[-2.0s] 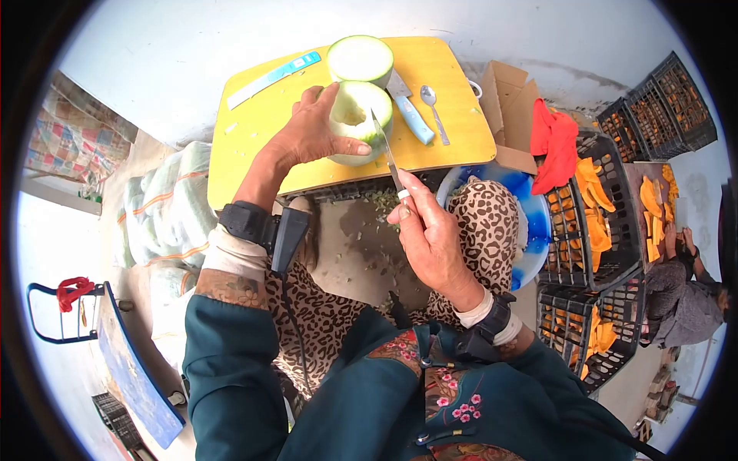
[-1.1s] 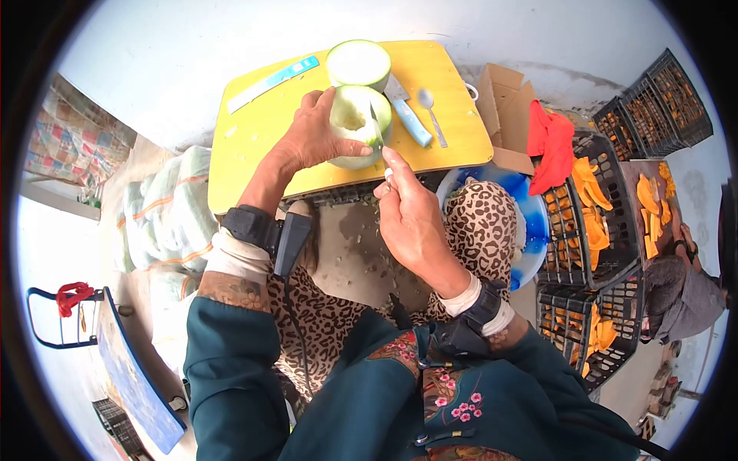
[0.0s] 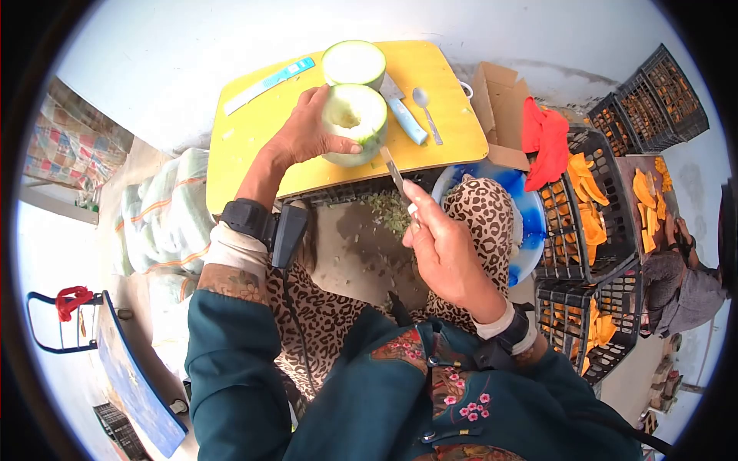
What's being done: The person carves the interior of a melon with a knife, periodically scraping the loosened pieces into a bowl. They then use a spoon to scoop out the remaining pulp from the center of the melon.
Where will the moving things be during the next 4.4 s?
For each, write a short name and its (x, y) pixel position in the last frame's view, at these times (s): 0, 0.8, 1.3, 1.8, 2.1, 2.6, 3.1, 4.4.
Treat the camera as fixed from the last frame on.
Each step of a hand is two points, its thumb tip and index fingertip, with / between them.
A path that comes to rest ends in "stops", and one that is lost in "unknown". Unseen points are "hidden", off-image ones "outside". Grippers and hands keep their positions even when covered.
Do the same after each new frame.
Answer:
white-handled paring knife: (400, 186) (387, 158) (382, 144) (386, 170) (394, 181) (401, 176) (396, 177) (424, 169)
right hand: (417, 227)/(407, 183) (399, 196)/(395, 157) (390, 179)/(387, 141) (397, 211)/(394, 169) (410, 211)/(399, 179) (419, 208)/(409, 174) (413, 212)/(405, 178) (424, 201)/(421, 171)

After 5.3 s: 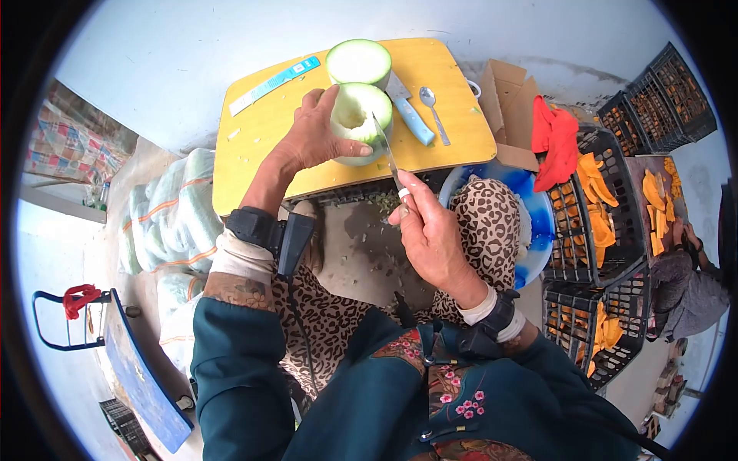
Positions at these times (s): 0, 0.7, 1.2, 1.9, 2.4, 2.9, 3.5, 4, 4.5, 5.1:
white-handled paring knife: (394, 172) (386, 163) (380, 156) (398, 206) (391, 162) (390, 163) (381, 143) (380, 151) (383, 162) (404, 181)
right hand: (407, 212)/(402, 174) (392, 205)/(394, 164) (384, 191)/(388, 145) (414, 252)/(406, 210) (403, 203)/(399, 165) (401, 206)/(397, 167) (386, 180)/(389, 142) (385, 197)/(390, 152) (393, 202)/(392, 161) (427, 210)/(412, 179)

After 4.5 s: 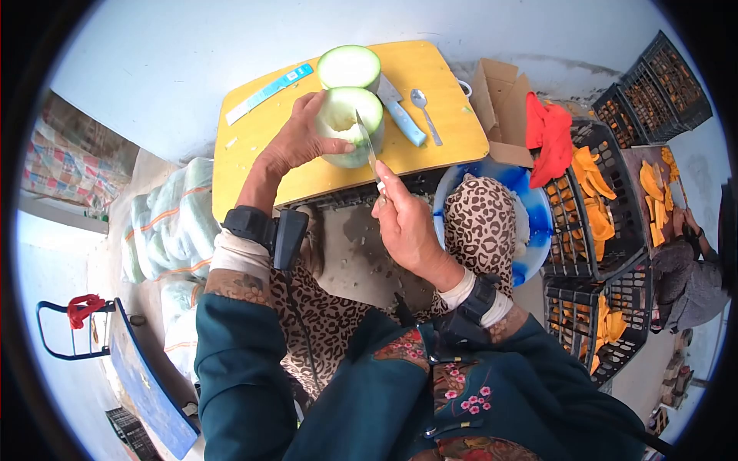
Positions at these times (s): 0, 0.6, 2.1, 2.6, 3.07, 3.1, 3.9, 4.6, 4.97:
white-handled paring knife: (374, 165) (395, 183) (385, 172) (437, 177) (398, 166) (393, 165) (377, 165) (375, 153) (374, 176)
right hand: (385, 204)/(382, 164) (418, 209)/(403, 180) (401, 198)/(389, 170) (447, 211)/(443, 180) (413, 204)/(407, 169) (409, 204)/(403, 170) (386, 207)/(385, 167) (376, 199)/(382, 150) (382, 228)/(383, 177)

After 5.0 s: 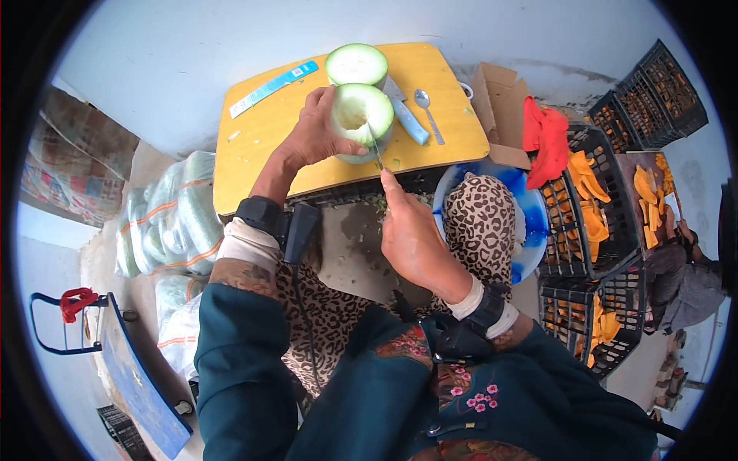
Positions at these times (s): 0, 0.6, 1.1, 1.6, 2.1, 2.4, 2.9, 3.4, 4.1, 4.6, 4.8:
white-handled paring knife: (382, 169) (397, 169) (388, 157) (387, 153) (382, 138) (382, 148) (385, 160) (421, 160) (390, 155) stops
right hand: (389, 221)/(391, 171) (413, 212)/(407, 169) (400, 197)/(397, 157) (397, 193)/(396, 153) (390, 178)/(392, 137) (387, 193)/(391, 146) (395, 195)/(391, 160) (427, 195)/(426, 164) (404, 194)/(400, 159) stops

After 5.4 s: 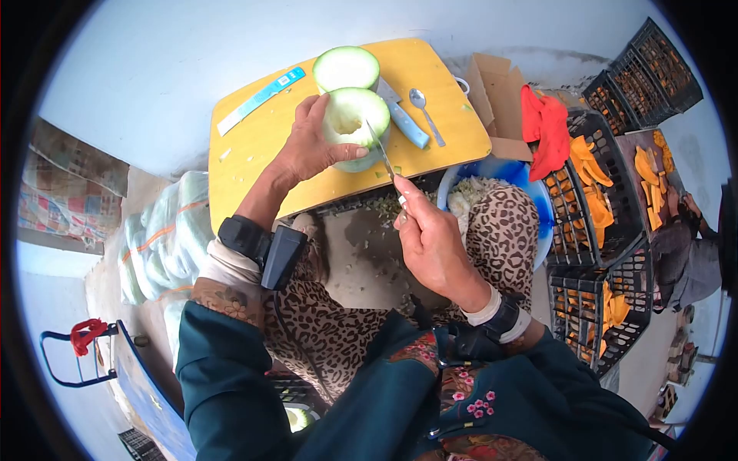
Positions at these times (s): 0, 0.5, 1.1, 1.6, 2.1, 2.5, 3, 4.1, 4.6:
white-handled paring knife: (391, 174) (392, 175) (383, 166) (382, 158) (414, 257) (391, 174) (378, 163) (382, 167) (379, 159)
left hand: (367, 155)/(325, 96) (367, 155)/(327, 96) (366, 153)/(331, 94) (366, 155)/(332, 94) (353, 150)/(323, 95) (345, 153)/(311, 103) (354, 160)/(327, 94) stops
right hand: (407, 220)/(399, 179) (407, 219)/(401, 179) (388, 216)/(390, 167) (395, 205)/(391, 156) (427, 278)/(414, 243) (405, 217)/(401, 174) (394, 205)/(388, 164) (396, 211)/(393, 169) (388, 202)/(390, 159)

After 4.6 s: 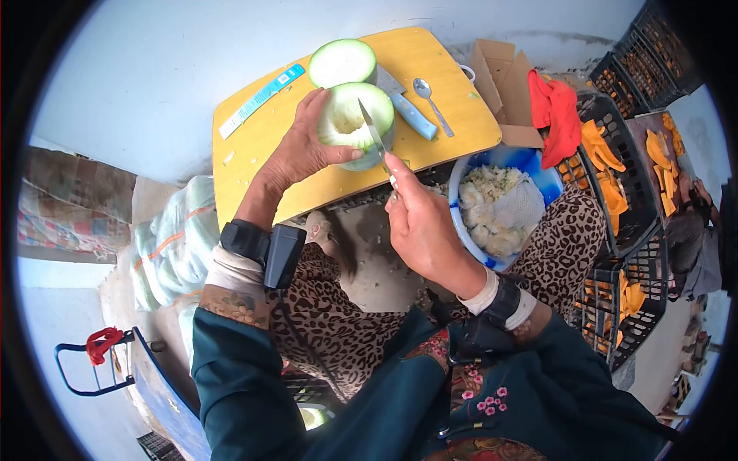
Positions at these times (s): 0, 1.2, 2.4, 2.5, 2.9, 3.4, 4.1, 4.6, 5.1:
white-handled paring knife: (384, 156) (395, 184) (405, 190) (404, 190) (403, 184) (401, 179) (414, 196) (400, 178) (422, 222)
right hand: (396, 200)/(395, 155) (411, 225)/(403, 181) (424, 230)/(414, 193) (423, 231)/(414, 194) (418, 230)/(413, 187) (420, 212)/(409, 176) (433, 231)/(422, 193) (416, 211)/(406, 176) (452, 230)/(437, 200)

